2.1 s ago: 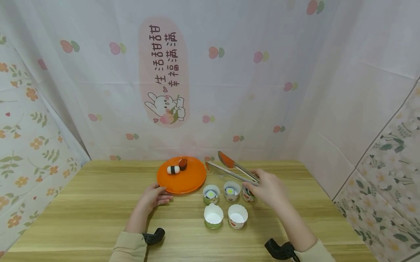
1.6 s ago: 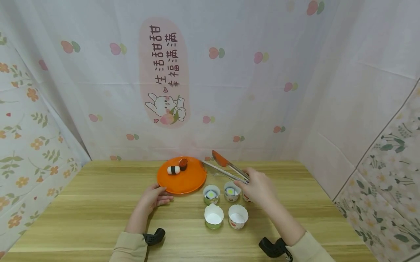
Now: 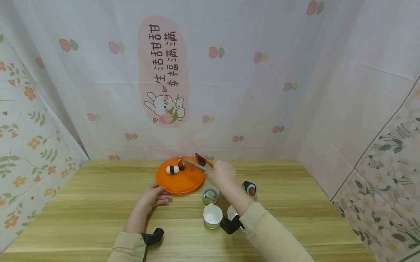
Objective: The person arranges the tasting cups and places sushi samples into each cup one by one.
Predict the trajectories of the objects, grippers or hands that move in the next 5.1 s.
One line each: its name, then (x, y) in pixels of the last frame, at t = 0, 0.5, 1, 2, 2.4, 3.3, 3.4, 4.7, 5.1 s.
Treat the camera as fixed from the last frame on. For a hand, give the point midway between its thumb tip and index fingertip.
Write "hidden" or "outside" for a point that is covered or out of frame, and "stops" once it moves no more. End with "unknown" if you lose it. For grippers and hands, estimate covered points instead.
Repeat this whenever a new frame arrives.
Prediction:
metal tongs: (201, 164) (197, 165) (192, 166) (190, 166) (190, 165) (191, 165) (191, 165) (199, 167) (201, 169)
right hand: (211, 175) (206, 176) (203, 175) (202, 176) (201, 176) (199, 173) (200, 174) (209, 173) (212, 177)

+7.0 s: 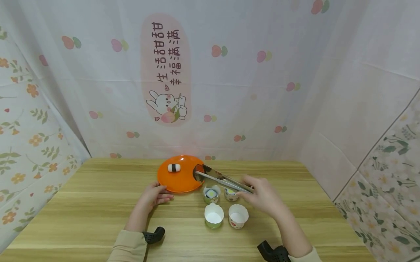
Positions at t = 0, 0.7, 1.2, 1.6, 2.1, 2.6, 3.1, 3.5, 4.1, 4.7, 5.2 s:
metal tongs: (224, 180) (230, 184) (238, 191) (243, 196) (244, 202) (243, 206) (242, 208) (240, 207) (239, 205) (236, 197) (233, 194)
red roe sushi: (199, 172) (202, 177) (208, 186) (211, 192) (212, 200) (213, 206) (213, 208) (213, 208) (216, 216) stops
right hand: (239, 192) (248, 197) (258, 202) (263, 207) (265, 210) (264, 214) (259, 214) (259, 214) (258, 213) (255, 205) (250, 202)

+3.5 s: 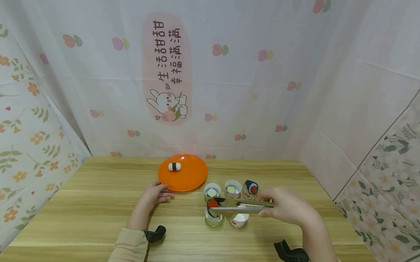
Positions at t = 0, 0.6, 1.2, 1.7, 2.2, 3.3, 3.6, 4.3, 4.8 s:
metal tongs: (241, 206) (240, 203) (237, 196) (234, 193) (225, 187) (209, 175) (207, 172) (201, 168) (195, 167)
right hand: (259, 213) (258, 212) (256, 204) (251, 201) (241, 193) (225, 180) (222, 177) (216, 173) (209, 173)

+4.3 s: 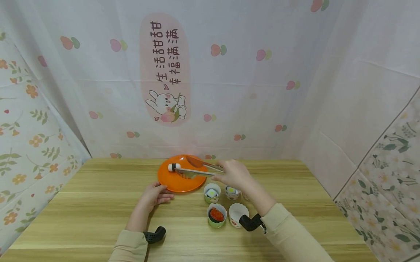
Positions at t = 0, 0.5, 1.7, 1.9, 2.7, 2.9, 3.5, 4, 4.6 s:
metal tongs: (200, 168) (195, 167) (187, 170) (185, 170) (182, 171) (181, 171) (181, 171) (183, 172) (187, 171)
right hand: (215, 173) (208, 173) (197, 179) (195, 179) (188, 176) (188, 178) (188, 176) (190, 174) (196, 174)

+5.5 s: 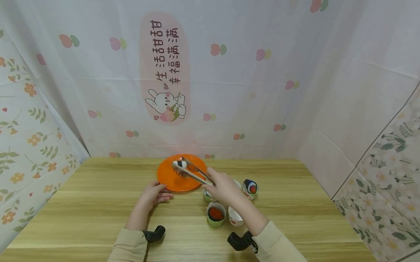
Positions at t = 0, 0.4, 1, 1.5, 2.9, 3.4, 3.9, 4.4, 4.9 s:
metal tongs: (194, 172) (199, 174) (211, 178) (224, 182) (246, 195) (254, 199) (262, 205) (264, 207) (265, 210)
white sushi with seaweed band: (180, 164) (184, 165) (192, 169) (201, 173) (220, 187) (227, 192) (235, 197) (237, 201) (239, 204)
right hand: (206, 184) (214, 187) (230, 192) (241, 196) (267, 207) (277, 212) (286, 215) (287, 218) (286, 219)

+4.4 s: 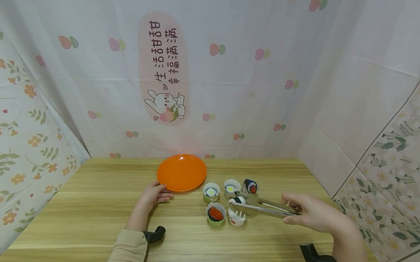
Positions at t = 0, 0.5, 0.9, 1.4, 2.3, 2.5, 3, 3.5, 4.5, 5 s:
metal tongs: (264, 207) (264, 210) (264, 210) (263, 209) (261, 201) (260, 198) (260, 193) (264, 184) (272, 172) (276, 171)
white sushi with seaweed band: (237, 201) (238, 204) (238, 204) (236, 215) stops
right hand: (287, 218) (286, 219) (283, 219) (281, 218) (280, 212) (279, 209) (277, 203) (279, 195) (287, 184) (290, 182)

